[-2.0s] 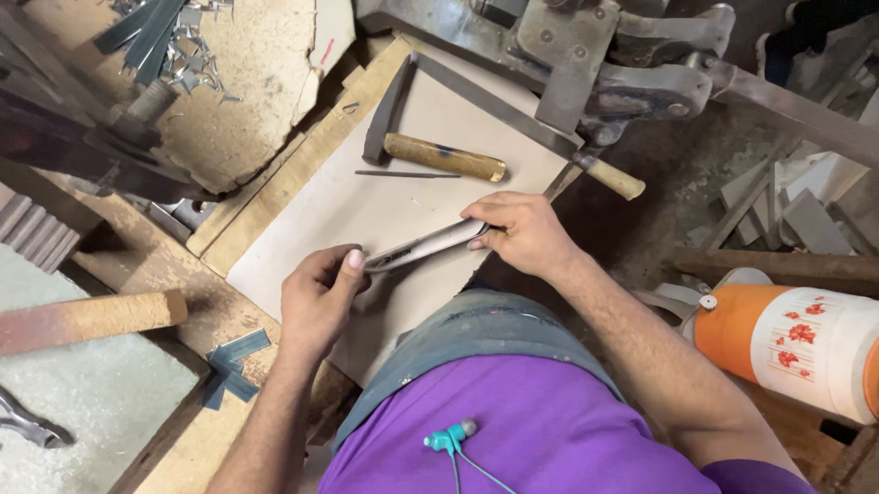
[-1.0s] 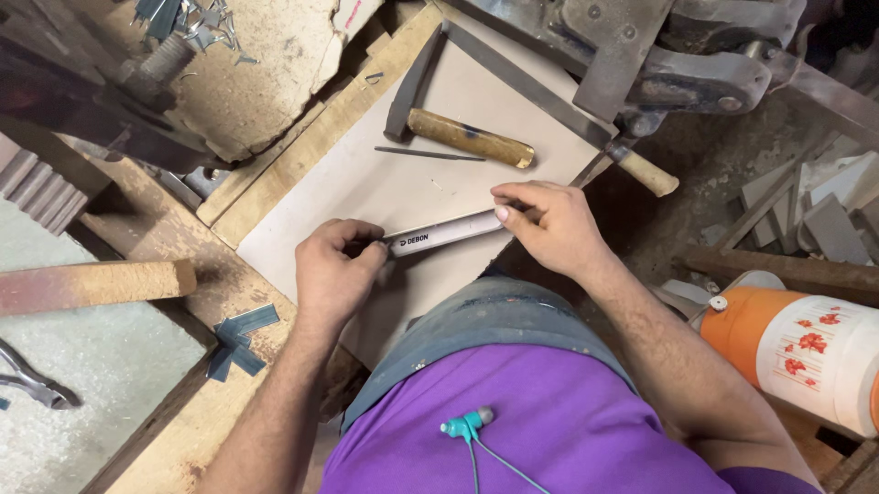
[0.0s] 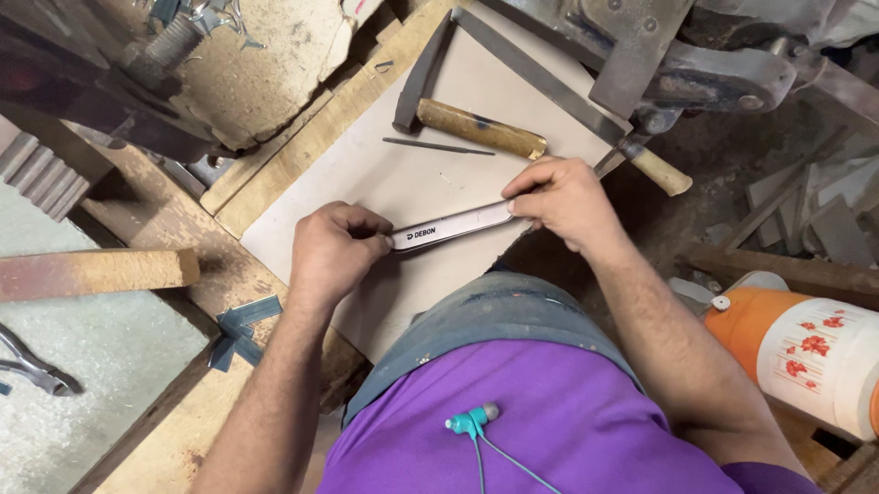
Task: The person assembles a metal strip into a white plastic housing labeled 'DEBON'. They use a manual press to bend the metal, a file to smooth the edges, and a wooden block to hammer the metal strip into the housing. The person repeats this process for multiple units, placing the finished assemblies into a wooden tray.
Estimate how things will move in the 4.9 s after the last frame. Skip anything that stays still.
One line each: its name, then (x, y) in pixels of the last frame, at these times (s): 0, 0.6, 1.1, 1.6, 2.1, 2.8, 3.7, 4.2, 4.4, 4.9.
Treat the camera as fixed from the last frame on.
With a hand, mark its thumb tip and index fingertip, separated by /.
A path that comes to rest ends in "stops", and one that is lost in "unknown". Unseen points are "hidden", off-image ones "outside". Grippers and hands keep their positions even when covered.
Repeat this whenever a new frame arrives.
bent dark steel strip loop: (452, 226) (452, 228) (461, 229) (467, 233) (455, 223) (472, 167) outside outside outside outside
white DEBON piece: (452, 226) (452, 228) (463, 232) (470, 237) (457, 223) stops
long steel press lever: (846, 93) (846, 93) (846, 93) (846, 93) (846, 93) (846, 93) outside outside outside outside
left hand: (389, 242)/(386, 227) (398, 260)/(390, 229) (398, 265)/(394, 228) (387, 265)/(396, 238) (423, 252)/(409, 218) (380, 156)/(374, 145) outside outside outside outside
right hand: (510, 206)/(505, 192) (502, 219)/(493, 193) (522, 219)/(519, 202) (523, 222)/(519, 204) (493, 222)/(482, 219) (513, 217)/(517, 204) (834, 143)/(871, 134) (835, 162)/outside (825, 162)/(870, 161) (826, 161)/(866, 162)

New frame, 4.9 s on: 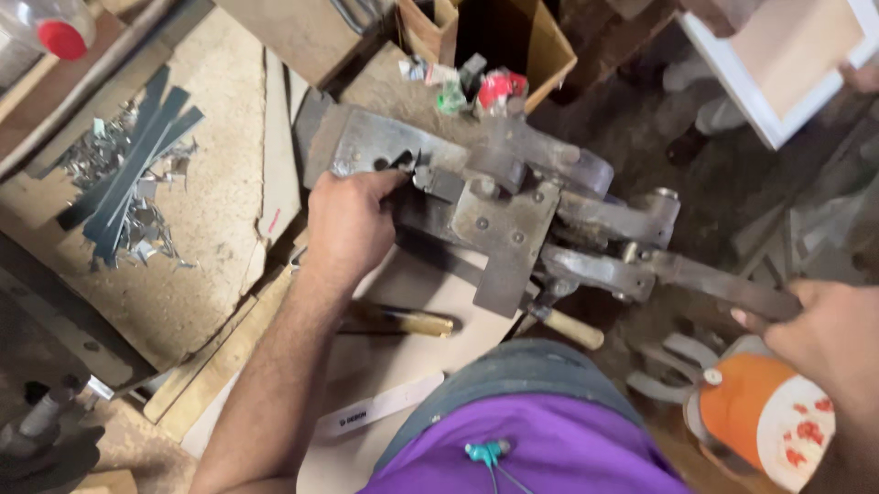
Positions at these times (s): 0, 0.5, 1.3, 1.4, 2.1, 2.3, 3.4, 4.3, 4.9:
bent dark steel strip loop: (400, 167) (395, 176) (389, 177) (389, 169) (406, 293) (398, 353) (373, 417) (374, 422) (374, 440)
white DEBON piece: (382, 405) (382, 405) (382, 405) (382, 405) (382, 405) (382, 405) (381, 405) (383, 411) (388, 428)
long steel press lever: (797, 307) (797, 308) (790, 303) (789, 288) (783, 326) stops
left hand: (378, 199)/(403, 176) (368, 204)/(399, 180) (359, 211)/(396, 178) (360, 221)/(397, 185) (404, 313)/(393, 279) (386, 375)/(376, 347) (318, 446)/(310, 418) (324, 450)/(317, 432) (308, 474)/(306, 464)
right hand: (729, 309)/(769, 306) (728, 304)/(774, 303) (724, 302)/(765, 292) (725, 312)/(761, 308) (637, 334)/(685, 280) (467, 461)/(468, 374) (435, 409)/(413, 389) (426, 404)/(412, 390) (435, 416)/(417, 408)

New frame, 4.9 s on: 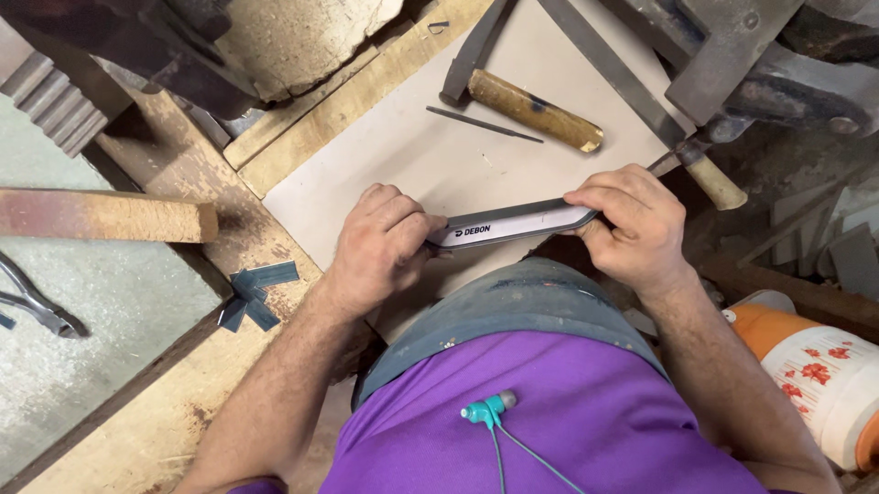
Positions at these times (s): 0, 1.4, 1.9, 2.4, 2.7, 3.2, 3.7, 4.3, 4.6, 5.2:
bent dark steel strip loop: (511, 222) (525, 95) outside outside outside outside outside outside outside (624, 216)
white DEBON piece: (511, 225) (521, 204) stops
left hand: (424, 244)/(437, 225) (457, 201)/(464, 189) outside outside outside outside outside outside outside (526, 237)/(548, 228)
right hand: (577, 217)/(573, 196) (702, 181)/(721, 174) outside outside outside outside outside outside outside (691, 240)/(708, 197)

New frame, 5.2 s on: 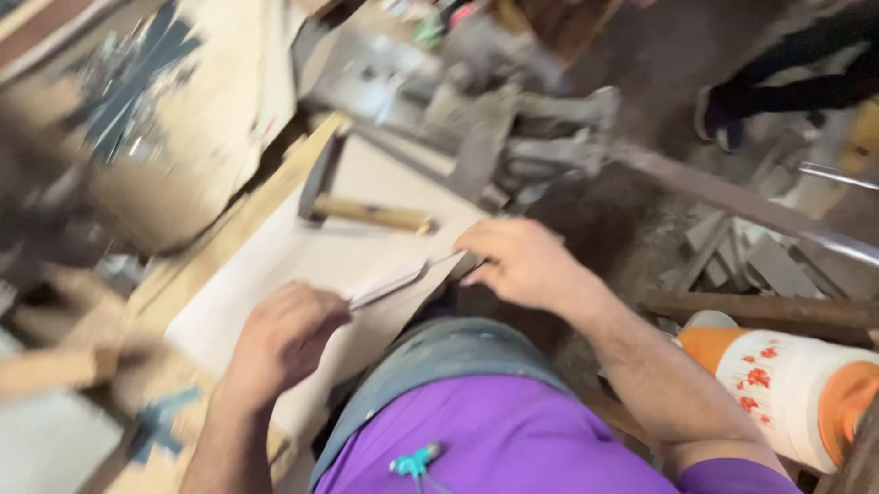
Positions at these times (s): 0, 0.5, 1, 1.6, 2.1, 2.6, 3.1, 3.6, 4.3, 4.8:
bent dark steel strip loop: (405, 280) (353, 314) (347, 316) (344, 319) (351, 313) (348, 311) (340, 292) (364, 191) (352, 90) (358, 92)
white DEBON piece: (385, 285) (355, 307) (354, 314) (354, 320) (362, 314) (357, 311) stops
long steel press lever: (762, 210) (762, 210) (762, 210) (762, 210) (762, 210) (762, 210) (762, 210) (762, 210) (704, 170) (692, 185)
left hand: (339, 320)/(343, 307) (266, 335)/(284, 326) (296, 337)/(288, 327) (307, 351)/(292, 332) (291, 356)/(294, 338) (317, 343)/(309, 325) (250, 268)/(240, 256) (371, 196)/(361, 179) (349, 108)/(359, 100) (342, 118)/(361, 101)
right hand: (470, 280)/(459, 247) (405, 296)/(388, 272) (390, 304)/(377, 278) (391, 303)/(378, 286) (397, 294)/(381, 277) (373, 309)/(356, 306) (385, 297)/(379, 292) (469, 246)/(471, 216) (661, 184)/(679, 174) (639, 198)/(675, 198)

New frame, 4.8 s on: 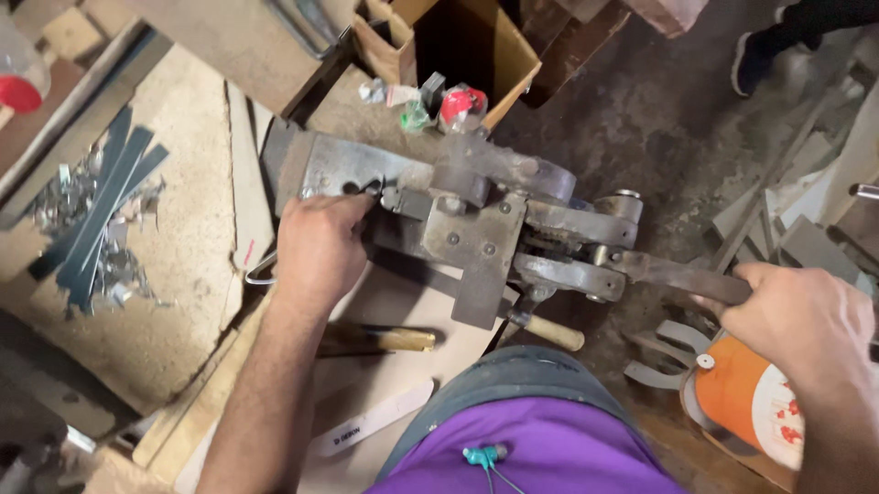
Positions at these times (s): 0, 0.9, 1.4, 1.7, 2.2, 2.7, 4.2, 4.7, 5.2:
bent dark steel strip loop: (364, 196) (362, 207) (384, 246) (401, 383) (381, 423) (368, 436) (330, 481) (304, 478) (328, 479)
white DEBON piece: (374, 419) (374, 419) (374, 419) (374, 419) (374, 419) (372, 430) (336, 471) (303, 474) (332, 466)
long steel press lever: (762, 294) (758, 308) (833, 353) (641, 366) stops
left hand: (347, 229)/(369, 205) (363, 225)/(365, 227) (391, 266)/(376, 247) (375, 406)/(358, 391) (304, 485)/(284, 457) (310, 460)/(305, 447) outside/(264, 477) outside/(282, 476) outside/(290, 491)
right hand: (695, 305)/(738, 301) (690, 307)/(731, 287) (644, 330)/(684, 273) (460, 460)/(458, 393) (449, 404)/(424, 390) (419, 427)/(398, 403) (379, 487)/(371, 458) outside/(351, 468) (376, 468)/(358, 450)

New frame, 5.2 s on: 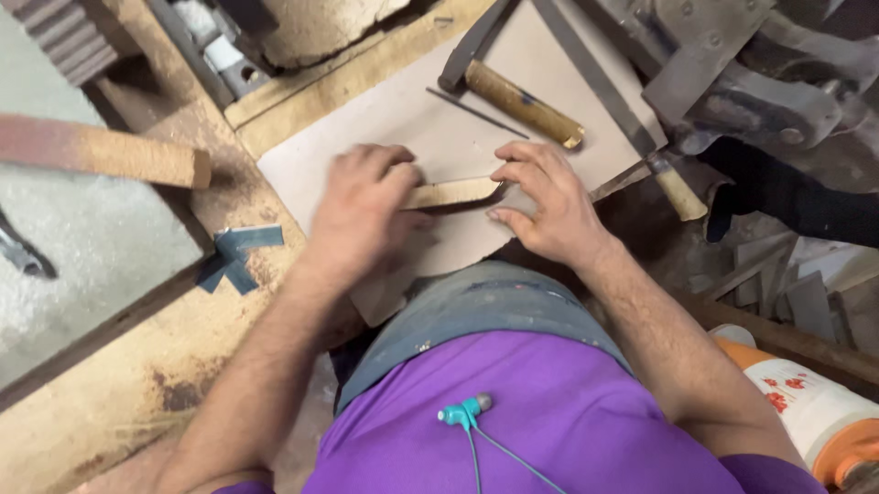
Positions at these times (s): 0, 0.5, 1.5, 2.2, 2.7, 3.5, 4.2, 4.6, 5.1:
bent dark steel strip loop: (450, 198) (431, 198) (429, 192) (408, 200) (440, 215) (451, 262) (457, 272) stops
white DEBON piece: (450, 193) (433, 197) (430, 204) (407, 225) (425, 241) hidden hidden hidden hidden
thin metal needle file: (477, 113) (477, 113) (477, 113) (474, 120) (532, 200) hidden hidden hidden hidden
left hand: (423, 230)/(417, 186) (400, 235)/(395, 203) (436, 179)/(448, 174) (429, 159)/(439, 181) (448, 212)/(440, 234) (458, 271)/(453, 282) (464, 283)/(460, 289) stops
right hand: (491, 216)/(499, 177) (475, 216)/(480, 192) (505, 148)/(518, 105) (490, 121)/(491, 122) (527, 202)/(517, 187) (510, 267)/(484, 255) (513, 271)/(488, 264) (513, 270)/(488, 261) (525, 276)/(491, 263)

